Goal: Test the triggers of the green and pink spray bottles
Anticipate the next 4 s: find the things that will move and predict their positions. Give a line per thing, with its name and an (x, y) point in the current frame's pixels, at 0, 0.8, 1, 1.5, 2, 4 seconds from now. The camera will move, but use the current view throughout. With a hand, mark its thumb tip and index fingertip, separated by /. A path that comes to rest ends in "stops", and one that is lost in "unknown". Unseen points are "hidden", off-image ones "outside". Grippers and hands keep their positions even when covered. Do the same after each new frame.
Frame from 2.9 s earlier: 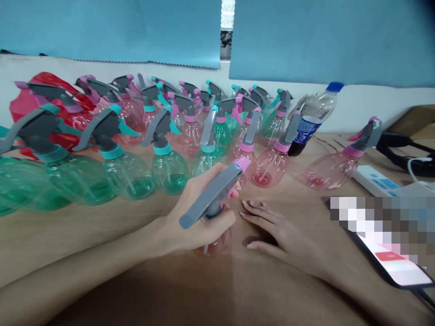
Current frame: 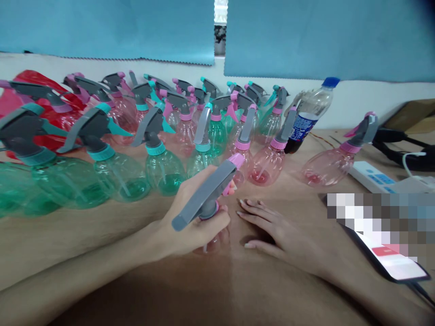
left hand: (223, 210)/(233, 195) (227, 211)/(242, 168) (228, 208)/(238, 167) (226, 207)/(237, 171) (225, 209)/(238, 172) (223, 208)/(239, 175)

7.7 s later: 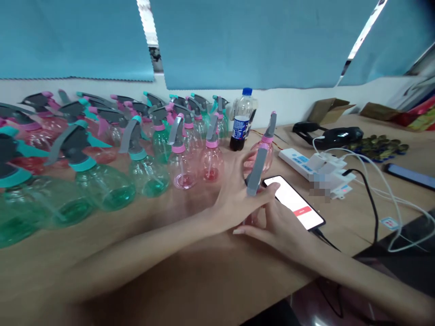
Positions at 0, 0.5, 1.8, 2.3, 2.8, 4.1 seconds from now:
pink spray bottle with grey trigger head: (256, 196) (249, 168) (237, 152) stops
pink spray bottle with grey trigger head: (266, 149) (266, 149) (263, 151) hidden hidden (177, 220)
left hand: (276, 187)/(259, 154) (227, 201)/(226, 181) (221, 204)/(226, 197) (233, 194)/(237, 188) (236, 190)/(239, 183) (174, 202)/(173, 185)
right hand: (239, 230)/(246, 196) (242, 187)/(248, 165) (249, 162)/(254, 151) unknown

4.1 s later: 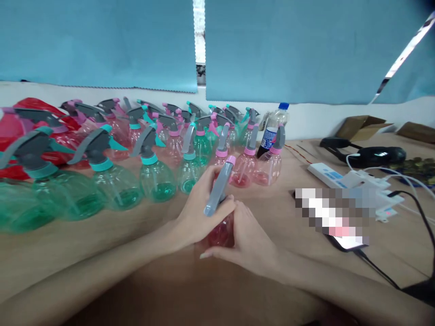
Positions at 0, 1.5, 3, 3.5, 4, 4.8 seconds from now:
pink spray bottle with grey trigger head: (220, 214) (208, 203) stops
left hand: (231, 195)/(231, 180) (222, 201)/(224, 180) (219, 202)/(222, 182) (218, 202)/(217, 192) (221, 199)/(227, 180) (223, 201)/(227, 179)
right hand: (203, 257)/(214, 211) (237, 226)/(235, 199) (239, 225)/(236, 199) (239, 224)/(235, 200) (240, 224)/(233, 207) (236, 224)/(232, 201)

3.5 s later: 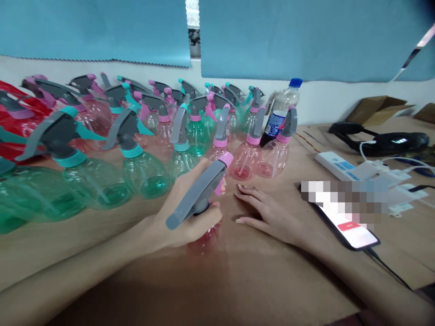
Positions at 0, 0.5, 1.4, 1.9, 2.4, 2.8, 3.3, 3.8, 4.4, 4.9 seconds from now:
left hand: (214, 206)/(213, 194) (218, 203)/(225, 178) (221, 204)/(225, 178) (220, 204)/(222, 178) (215, 204)/(213, 194) (217, 205)/(222, 185) (218, 204)/(227, 177) (220, 205)/(227, 177) (217, 204)/(226, 182) (215, 203)/(217, 198)

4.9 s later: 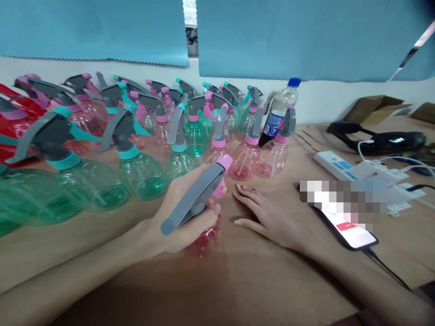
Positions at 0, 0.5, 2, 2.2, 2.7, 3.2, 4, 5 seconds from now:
pink spray bottle with grey trigger head: (199, 216) hidden (200, 216) (200, 215) (200, 216) (201, 214) (252, 214) (355, 151)

